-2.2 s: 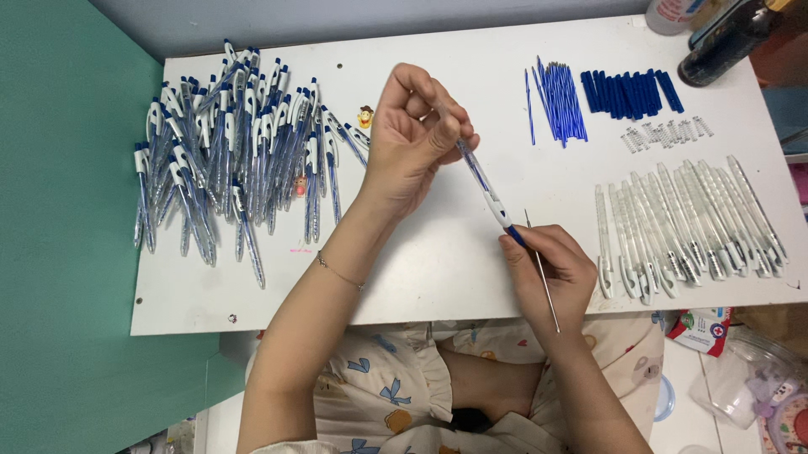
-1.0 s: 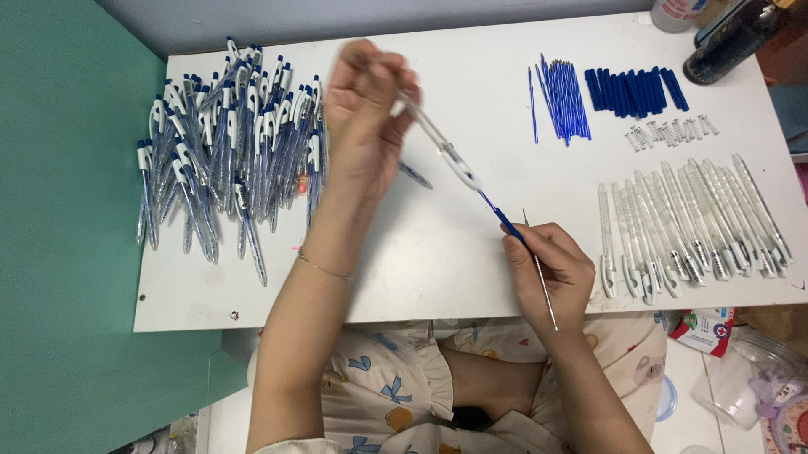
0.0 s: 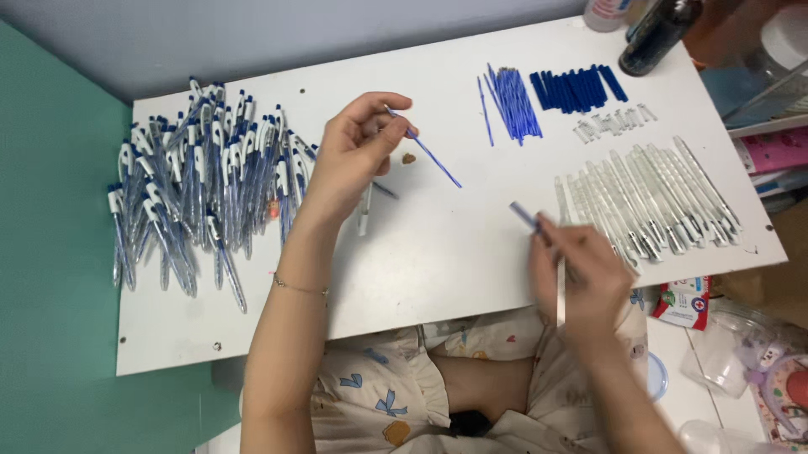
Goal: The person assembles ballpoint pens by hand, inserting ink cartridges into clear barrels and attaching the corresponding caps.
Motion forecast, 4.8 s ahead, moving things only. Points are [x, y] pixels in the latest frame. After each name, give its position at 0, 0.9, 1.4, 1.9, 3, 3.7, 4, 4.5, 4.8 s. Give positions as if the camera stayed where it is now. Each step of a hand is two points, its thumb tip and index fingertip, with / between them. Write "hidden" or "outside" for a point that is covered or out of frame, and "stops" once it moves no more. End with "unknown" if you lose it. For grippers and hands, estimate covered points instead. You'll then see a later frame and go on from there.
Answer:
thin metal pick tool: [561, 277] [625, 82] [566, 279] [604, 360] [596, 188] [591, 151] [729, 300] [717, 345] [663, 319]
clear pen barrel with white clip: [365, 212] [365, 212] [365, 212] hidden [562, 249] [561, 234] stops
blue ink refill: [427, 151] [458, 170] [510, 203] [579, 281] [577, 116] [508, 107] [508, 107] hidden hidden
dark blue pen plunger: [526, 217] [617, 74] [627, 76] [627, 76] [627, 76] [627, 76] [627, 76] hidden hidden
left hand: [409, 122]/[409, 103] [434, 135]/[422, 122] [464, 150]/[453, 137] [572, 124]/[553, 137] [559, 209]/[548, 164] [649, 300]/[576, 221] [525, 176]/[490, 115] [516, 132]/[474, 85] [358, 137]/[261, 113]
right hand: [538, 236]/[537, 220] [612, 73]/[616, 72] [530, 233]/[525, 222] [582, 318]/[590, 312] [565, 151]/[562, 148] [579, 121]/[556, 102] [688, 256]/[683, 248] [681, 318]/[676, 317] [635, 317]/[630, 315]

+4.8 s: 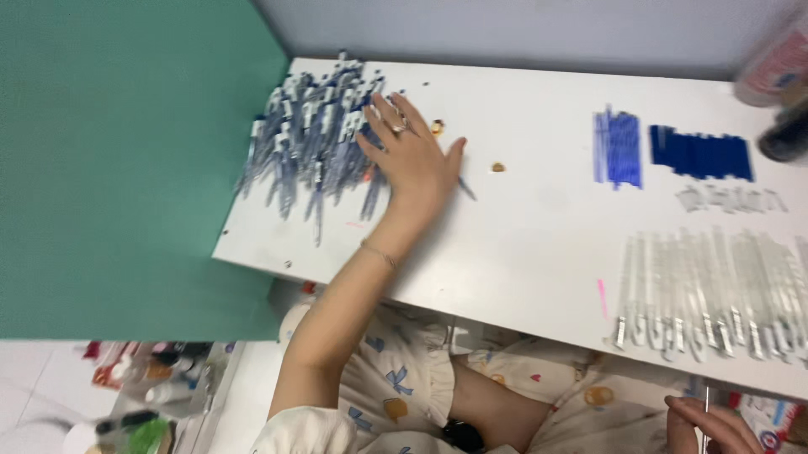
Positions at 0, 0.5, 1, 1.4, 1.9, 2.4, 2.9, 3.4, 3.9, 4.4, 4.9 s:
thin metal pick tool: [706, 420] [667, 410] [657, 417] [656, 416] [657, 417] [649, 414] [639, 405] [664, 422] [596, 295] [558, 263] [558, 271]
bunch of blue and white pens: [375, 177] [384, 154] [384, 174] [382, 159] [444, 195] [452, 208] [458, 204] [449, 201] stops
clear pen barrel with white clip: hidden hidden hidden hidden hidden hidden hidden [441, 266] [508, 246] [493, 242] [495, 245]
dark blue pen plunger: hidden hidden hidden hidden hidden hidden hidden [466, 271] [517, 217] [505, 211] [513, 207]
left hand: [463, 139]/[394, 94] [414, 155]/[386, 123] [405, 187]/[380, 156] [395, 177]/[381, 144] [446, 217]/[443, 185] [449, 228]/[454, 193] [466, 230]/[467, 184] [450, 264]/[439, 258] [497, 261]/[509, 247] [484, 243]/[504, 236] [486, 247]/[503, 237]
right hand: [674, 406]/[669, 401] [643, 393]/[631, 384] [636, 383]/[627, 380] [635, 385]/[629, 377] [634, 384]/[630, 381] [628, 378]/[623, 370] [617, 367]/[621, 353] [641, 381]/[644, 347] [569, 265]/[560, 263] [523, 243]/[517, 249] [516, 242]/[510, 245]

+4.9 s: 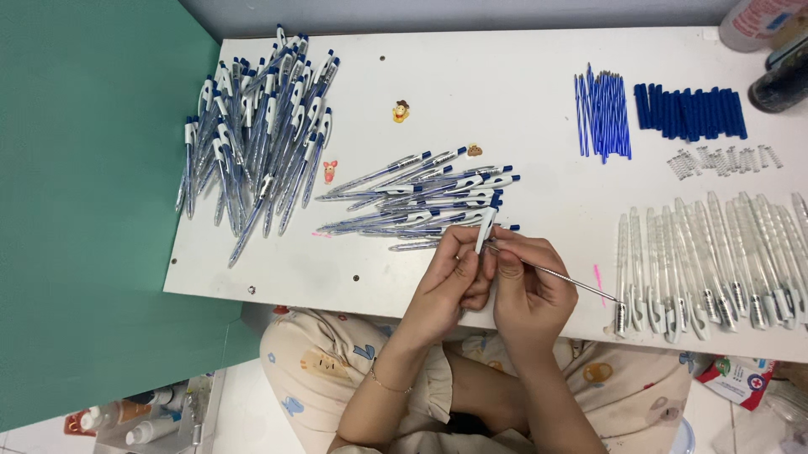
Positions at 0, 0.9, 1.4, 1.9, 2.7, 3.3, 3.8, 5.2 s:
thin metal pick tool: [555, 274] [674, 279] [696, 173] [710, 104] [777, 227] [700, 221] [692, 152] [755, 309]
clear pen barrel with white clip: [481, 246] [535, 289] [574, 241] [584, 274] [740, 159] [670, 156] hidden [772, 281]
dark blue pen plunger: [496, 201] [596, 253] [727, 138] [719, 95] hidden hidden hidden hidden
blue ink refill: hidden hidden hidden [583, 281] [596, 215] [600, 205] [597, 181] [606, 132]
left hand: [471, 250]/[489, 236] [533, 289]/[557, 284] [606, 211]/[639, 210] [582, 233]/[606, 201] [574, 214]/[589, 230] [579, 221]/[590, 231] [575, 209]/[586, 213] [634, 173]/[656, 172]
right hand: [505, 246]/[499, 248] [629, 221]/[629, 234] [736, 101]/[744, 93] [726, 80]/[725, 76] [735, 134]/[661, 146] [619, 177]/[621, 168] [679, 173]/[704, 173] [747, 278]/[762, 265]

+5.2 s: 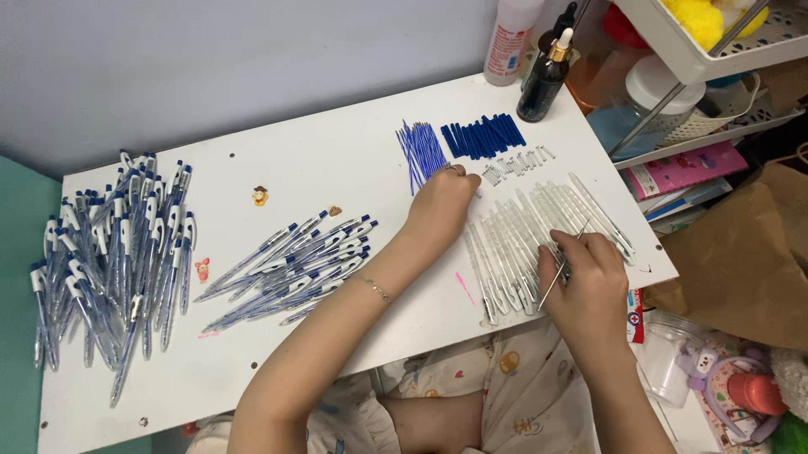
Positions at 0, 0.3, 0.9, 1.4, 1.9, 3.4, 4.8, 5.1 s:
thin metal pick tool: [561, 270] [569, 287] [558, 351] [453, 322] [445, 298] [459, 276] [435, 302] [440, 301]
clear pen barrel with white clip: hidden hidden hidden [343, 276] [371, 264] [387, 281] [369, 241] [381, 242]
dark blue pen plunger: hidden hidden hidden [375, 259] [367, 206] [391, 232] [322, 198] [337, 198]
left hand: [458, 195]/[472, 189] [473, 184]/[486, 175] [387, 282]/[373, 251] [368, 264]/[371, 260] [363, 211]/[379, 213] [385, 231]/[413, 231] [310, 190]/[320, 188] [339, 199]/[341, 199]
right hand: [547, 249]/[552, 237] [555, 260]/[560, 250] [558, 306]/[560, 282] [426, 286]/[423, 261] [418, 276]/[411, 262] [424, 267]/[425, 267] [392, 270]/[391, 259] [400, 269]/[401, 257]

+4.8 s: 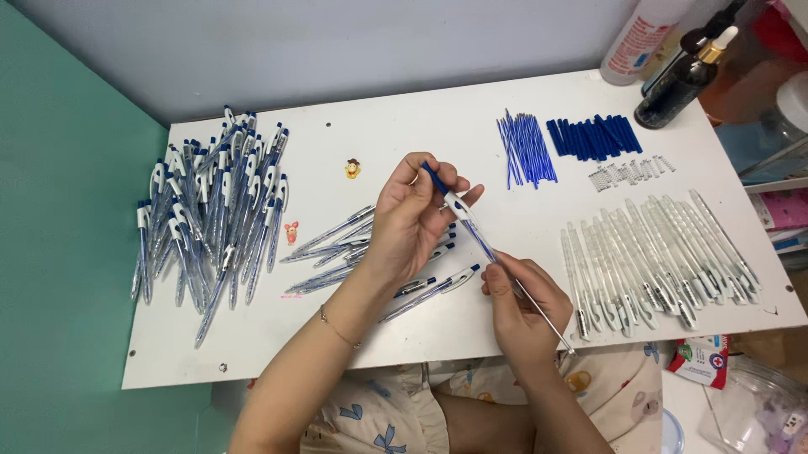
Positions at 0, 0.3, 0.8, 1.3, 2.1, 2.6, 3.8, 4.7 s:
thin metal pick tool: [537, 306] [542, 306] [537, 302] [542, 302] [711, 280] [728, 245] [616, 178] [671, 242]
clear pen barrel with white clip: [475, 231] [484, 234] [477, 233] [484, 236] [609, 240] [650, 182] [647, 216] [655, 246]
dark blue pen plunger: [434, 178] [445, 181] [441, 188] [398, 166] hidden hidden hidden hidden
blue ink refill: hidden hidden hidden [489, 243] [573, 270] [533, 277] [484, 145] [514, 151]
left hand: [425, 168]/[433, 168] [448, 181]/[447, 183] [436, 170]/[439, 159] [371, 137]/[379, 133] [513, 264]/[530, 269] [516, 272]/[526, 300] [476, 174]/[471, 187] [490, 174]/[501, 165]
right hand: [491, 265]/[493, 253] [500, 265]/[503, 253] [489, 264]/[495, 249] [499, 265]/[506, 250] [616, 231]/[611, 226] [669, 154]/[647, 164] [619, 190]/[637, 187] [663, 237]/[664, 207]

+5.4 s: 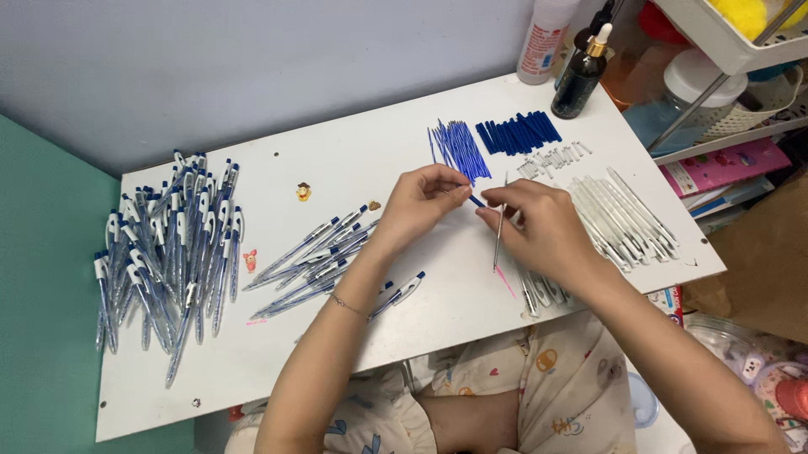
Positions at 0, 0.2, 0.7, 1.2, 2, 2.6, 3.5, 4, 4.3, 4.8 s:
thin metal pick tool: [500, 224] [500, 200] [508, 152] [611, 253] [563, 257] [569, 263] [559, 267] [640, 207] hidden hidden
dark blue pen plunger: [475, 201] [490, 172] [510, 129] hidden hidden hidden hidden hidden hidden hidden
clear pen barrel with white clip: [398, 295] [398, 295] [401, 301] [467, 239] [485, 239] [490, 245] [489, 239] [431, 250] [460, 220] [432, 122]
dark blue pen plunger: hidden hidden hidden [469, 182] [479, 191] [483, 202] [514, 240] [566, 194] [522, 165] [503, 124]
left hand: [470, 192]/[471, 179] [459, 189]/[451, 170] [415, 298]/[412, 274] [466, 192]/[476, 190] [485, 210]/[485, 195] [493, 224]/[494, 210] [507, 248]/[513, 240] [474, 205]/[492, 208] [438, 161]/[445, 163] [387, 148]/[397, 146]
right hand: [487, 214]/[485, 198] [489, 176]/[489, 172] [509, 130]/[516, 130] [560, 220]/[541, 183] [509, 232]/[506, 236] [507, 235]/[506, 240] [525, 233]/[517, 227] [600, 157]/[601, 181] [514, 135]/[533, 144] [488, 119]/[514, 117]

